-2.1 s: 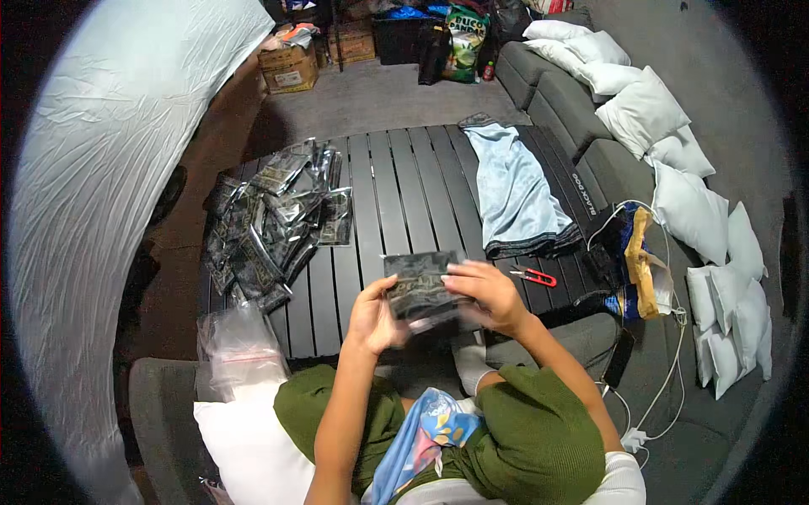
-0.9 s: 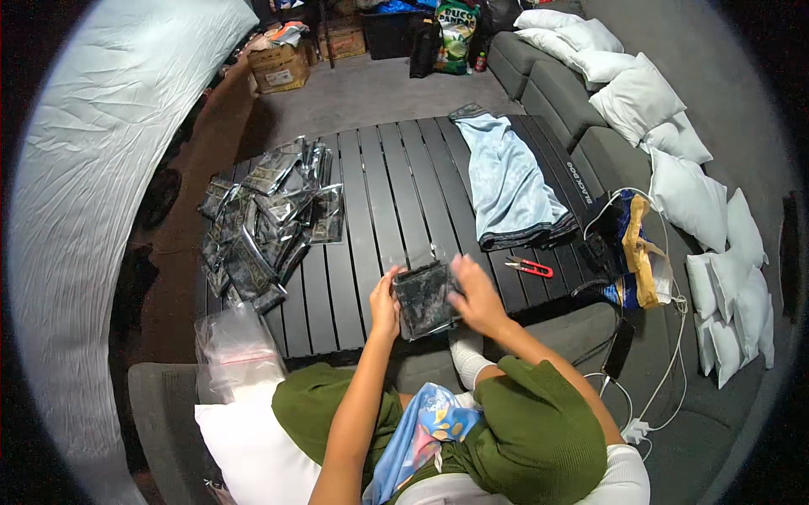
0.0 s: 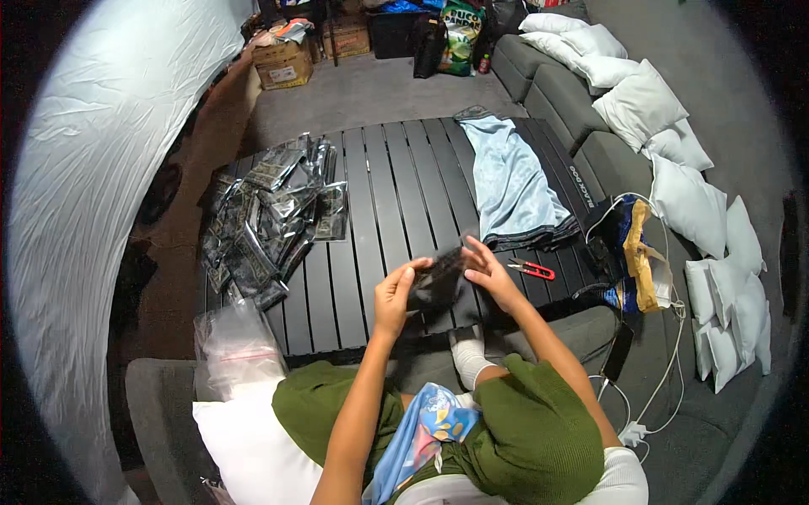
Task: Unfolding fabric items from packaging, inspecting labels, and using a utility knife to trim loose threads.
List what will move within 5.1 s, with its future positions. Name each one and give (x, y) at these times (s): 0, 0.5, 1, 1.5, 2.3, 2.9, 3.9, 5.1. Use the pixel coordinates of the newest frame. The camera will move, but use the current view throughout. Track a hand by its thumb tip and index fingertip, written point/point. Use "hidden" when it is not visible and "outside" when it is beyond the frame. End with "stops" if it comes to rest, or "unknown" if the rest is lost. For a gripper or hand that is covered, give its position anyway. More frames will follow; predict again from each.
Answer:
camouflage POLICE fabric in clear plastic bag: (436, 283) (441, 307) (443, 316) (443, 314) (422, 299) (424, 294) (431, 288) (426, 299)
left hand: (408, 268)/(420, 262) (412, 271)/(419, 265) (428, 283)/(430, 274) (430, 280)/(432, 272) (397, 271)/(380, 258) (414, 281)/(400, 258) (422, 288)/(412, 254) (390, 266)/(385, 273)
right hand: (467, 274)/(468, 241) (475, 255)/(469, 252) (436, 275)/(435, 268) (442, 266)/(440, 264) (427, 358)/(429, 358) (443, 355)/(421, 348) (454, 275)/(449, 256) (447, 258)/(449, 261)

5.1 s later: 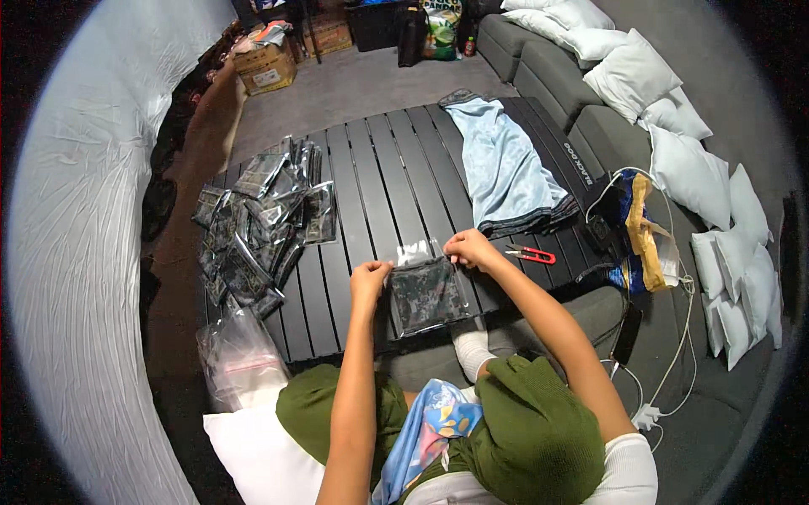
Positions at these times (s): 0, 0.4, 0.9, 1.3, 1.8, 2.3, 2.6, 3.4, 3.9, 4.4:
left hand: (387, 262)/(383, 269) (384, 250)/(383, 259) (383, 251)/(383, 249) (379, 248)/(380, 250) (374, 253)/(374, 251) (381, 248)/(377, 245) (382, 246)/(383, 248) (380, 247)/(381, 247) (379, 249)/(381, 251) (382, 255)/(380, 255)
right hand: (445, 248)/(447, 251) (445, 244)/(448, 249) (443, 240)/(443, 243) (446, 240)/(443, 241) (450, 238)/(448, 239) (446, 235)/(445, 236) (444, 233)/(443, 233) (446, 240)/(444, 238) (450, 241)/(447, 239) (451, 247)/(448, 246)

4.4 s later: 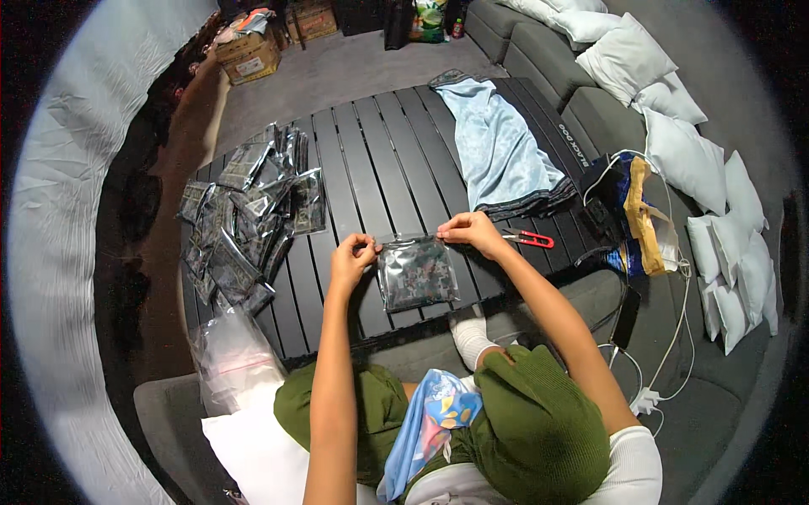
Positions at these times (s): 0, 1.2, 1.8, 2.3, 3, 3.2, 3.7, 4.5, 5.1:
camouflage POLICE fabric in clear plastic bag: (417, 273) (418, 276) (415, 276) (415, 274) (416, 275) (411, 274) (399, 275) stops
left hand: (373, 244)/(371, 244) (374, 267)/(380, 250) (371, 271)/(374, 264) (350, 253)/(353, 241) (404, 275)/(391, 248) (385, 258)/(365, 239) (363, 258)/(352, 247) (367, 256)/(360, 250) (370, 257)/(360, 250)
right hand: (445, 233)/(442, 231) (452, 248)/(451, 245) (454, 261)/(441, 252) (461, 257)/(448, 248) (459, 284)/(465, 244) (577, 261)/(599, 247) (606, 269)/(631, 270) (622, 284)/(640, 290) (535, 253)/(559, 232)

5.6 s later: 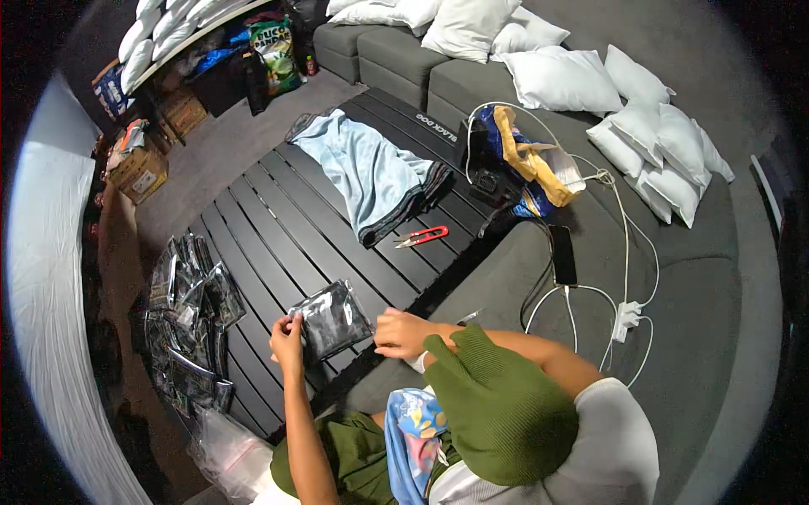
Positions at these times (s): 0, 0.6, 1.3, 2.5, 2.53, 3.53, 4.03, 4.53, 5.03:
camouflage POLICE fabric in clear plastic bag: (331, 319) (333, 322) (320, 320) (310, 312) stops
left hand: (298, 316)/(289, 320) (304, 321)/(293, 327) (279, 309)/(276, 302) (267, 308)/(282, 298) (267, 308)/(282, 298) (270, 310)/(283, 301) (266, 309)/(271, 300) (279, 308)/(286, 298) (294, 307)/(293, 293)

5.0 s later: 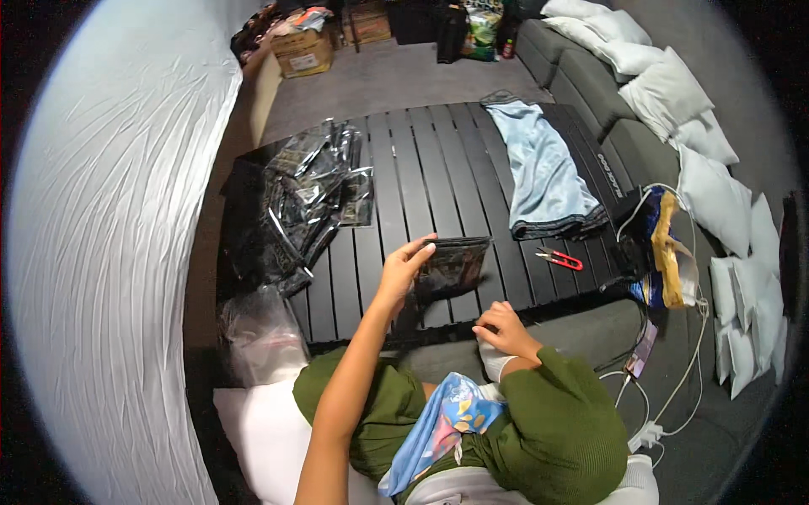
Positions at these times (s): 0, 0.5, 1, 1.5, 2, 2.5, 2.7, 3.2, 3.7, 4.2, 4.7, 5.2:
camouflage POLICE fabric in clear plastic bag: (450, 266) (495, 273) (478, 301) (473, 284) (425, 289) (457, 309) (460, 312) (458, 292) (453, 291) (456, 300) (478, 270) (473, 254)
left hand: (435, 248)/(435, 236) (481, 280)/(494, 265) (456, 262)/(469, 267) (442, 257)/(450, 250) (406, 246)/(392, 231) (439, 263)/(429, 242) (452, 291)/(444, 267) (454, 291)/(446, 266) (441, 284)/(433, 263) (432, 275)/(426, 268) (449, 292)/(452, 275) (452, 276)/(454, 263)
right hand: (477, 330)/(483, 329) (504, 302)/(496, 268) (522, 267)/(492, 268) (521, 256)/(493, 251) (476, 329)/(475, 336) (471, 298)/(467, 284) (461, 299)/(458, 274) (460, 300)/(459, 270) (467, 293)/(468, 265) (486, 271)/(482, 271) (520, 242)/(505, 241) (500, 286)/(491, 274)

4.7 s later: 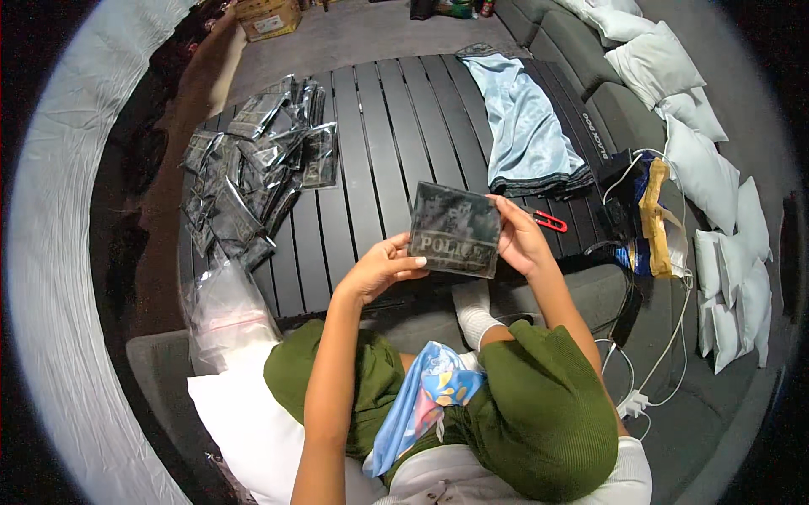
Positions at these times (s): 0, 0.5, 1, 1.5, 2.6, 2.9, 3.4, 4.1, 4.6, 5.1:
camouflage POLICE fabric in clear plastic bag: (455, 231) (449, 214) (442, 228) (447, 232) (324, 191) (187, 158) (219, 226) hidden hidden hidden
left hand: (423, 256)/(426, 237) (426, 238)/(428, 224) (388, 223)/(401, 208) (416, 244)/(407, 201) (310, 213)/(301, 195) (181, 193)/(181, 182) (205, 248)/(210, 238) (285, 198)/(277, 184) (397, 225)/(390, 209) (383, 219)/(371, 199)
right hand: (501, 201)/(485, 199) (479, 249)/(469, 236) (469, 278)/(457, 247) (475, 255)/(465, 229) (477, 227)/(456, 204) (456, 242)/(431, 221) (453, 245)/(430, 232) (447, 254)/(430, 256) (506, 184)/(508, 173) (506, 184)/(505, 176)

